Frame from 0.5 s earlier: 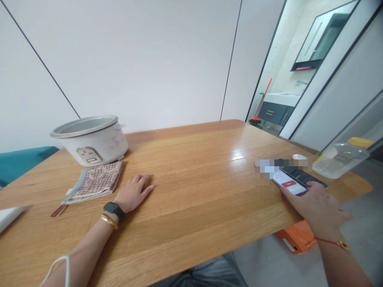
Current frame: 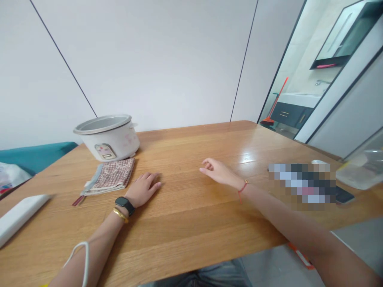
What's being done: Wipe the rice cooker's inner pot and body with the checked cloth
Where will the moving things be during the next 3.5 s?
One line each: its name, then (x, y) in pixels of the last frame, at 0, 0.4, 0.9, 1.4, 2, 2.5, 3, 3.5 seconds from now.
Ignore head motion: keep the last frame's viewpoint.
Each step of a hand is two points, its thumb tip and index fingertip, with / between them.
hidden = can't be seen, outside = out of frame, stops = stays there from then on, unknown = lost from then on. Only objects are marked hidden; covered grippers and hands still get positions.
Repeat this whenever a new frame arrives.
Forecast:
right hand: (201, 170)/(204, 167) (205, 162)/(206, 165) (202, 166)/(204, 167) (202, 167)/(203, 168) stops

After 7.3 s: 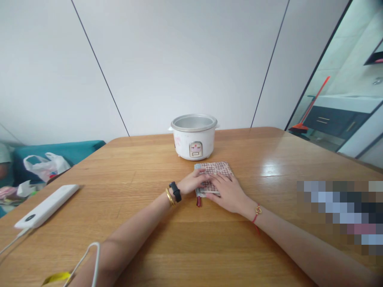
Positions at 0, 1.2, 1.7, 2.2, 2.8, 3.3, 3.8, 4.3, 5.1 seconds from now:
metal inner pot: (194, 123) hidden hidden hidden (172, 131) (191, 135) (206, 142) (229, 149) (186, 120)
checked cloth: (213, 177) (215, 175) (215, 175) (215, 175) (219, 172) (208, 133) (190, 167) (218, 131) (219, 136)
right hand: (205, 194)/(206, 178) (205, 191)/(208, 177) (205, 191)/(209, 177) (205, 190)/(208, 177) (220, 174)/(219, 167) (201, 151)/(197, 133) (199, 148)/(168, 149) (193, 152)/(197, 129) unknown

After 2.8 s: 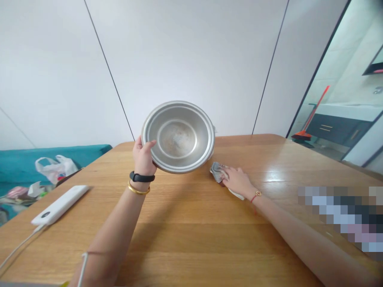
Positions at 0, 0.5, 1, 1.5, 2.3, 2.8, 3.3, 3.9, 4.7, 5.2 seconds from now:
metal inner pot: (178, 136) (196, 140) (210, 146) (230, 153) (192, 127) (189, 134) (193, 140) (210, 153) (223, 159) (212, 150)
checked cloth: (221, 175) (211, 139) (196, 168) (221, 137) (221, 142) (222, 145) (235, 130) (220, 147) (215, 145) (198, 169)
left hand: (155, 140)/(151, 132) (175, 146)/(173, 135) (194, 149)/(192, 141) (202, 159)/(198, 150) (174, 148)/(165, 140) (171, 145)/(165, 132) (173, 151)/(172, 135) (191, 161)/(193, 143) (201, 165)/(203, 145) (196, 162)/(198, 140)
right hand: (222, 178)/(222, 171) (204, 155)/(201, 138) (203, 152)/(175, 153) (198, 155)/(201, 135) unknown

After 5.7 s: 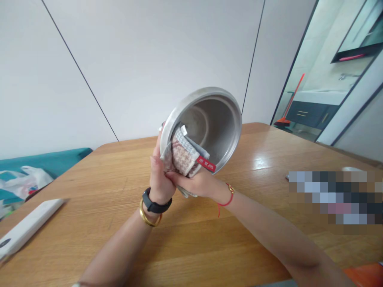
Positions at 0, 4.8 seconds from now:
metal inner pot: (201, 136) (167, 119)
left hand: (148, 154)/(168, 132) (169, 150)/(160, 163)

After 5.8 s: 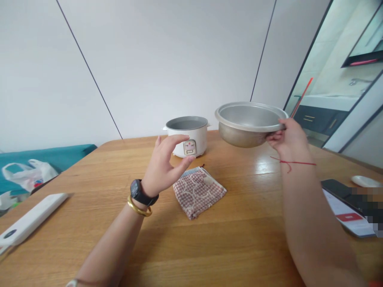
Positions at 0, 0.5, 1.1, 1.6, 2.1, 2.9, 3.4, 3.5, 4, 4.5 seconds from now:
white rice cooker body: (188, 136) (188, 136) (188, 136) (183, 136) (176, 146) (185, 146) (192, 152) (194, 153) (193, 152) (191, 151)
metal inner pot: (250, 124) (245, 137) (235, 142) stops
checked cloth: (199, 192) (199, 192) (199, 192) (199, 192) (199, 192) (219, 193) (199, 170) (200, 178) (183, 135) (222, 139)
left hand: (192, 157)/(191, 140) (184, 149)/(185, 146) (182, 147)/(182, 149) (174, 144)/(174, 145) (161, 143)/(159, 141) (163, 149)/(159, 140) (175, 152)/(169, 138) (176, 152)/(171, 138) (173, 142)/(170, 136) (175, 145)/(167, 137)
right hand: (276, 125)/(284, 127) (258, 141)/(260, 142) (225, 135)/(232, 125) (187, 143)/(187, 139) (191, 169)/(191, 168) (226, 186)/(205, 171) (189, 172)/(197, 177) (182, 174)/(189, 183) (174, 144)/(175, 128) (220, 141)/(223, 125)

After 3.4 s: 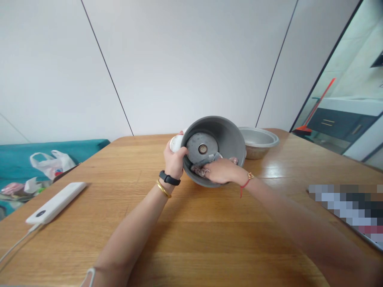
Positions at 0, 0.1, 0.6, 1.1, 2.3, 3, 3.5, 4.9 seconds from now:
checked cloth: (209, 168) (210, 177) (195, 133) (234, 139) (201, 176) (237, 140) (207, 138) (235, 153)
left hand: (187, 150)/(182, 136) (189, 150)/(184, 135) (187, 139)/(183, 134) (188, 143)/(181, 135) (183, 144)/(177, 137) (187, 146)/(179, 137) (190, 147)/(183, 136) (183, 135)/(180, 138)
right hand: (200, 170)/(208, 175) (193, 171)/(199, 180) (187, 142)/(189, 126) (232, 141)/(236, 125) (204, 186)/(194, 179) (214, 152)/(209, 150) (200, 153)/(193, 143) (240, 140)/(237, 137)

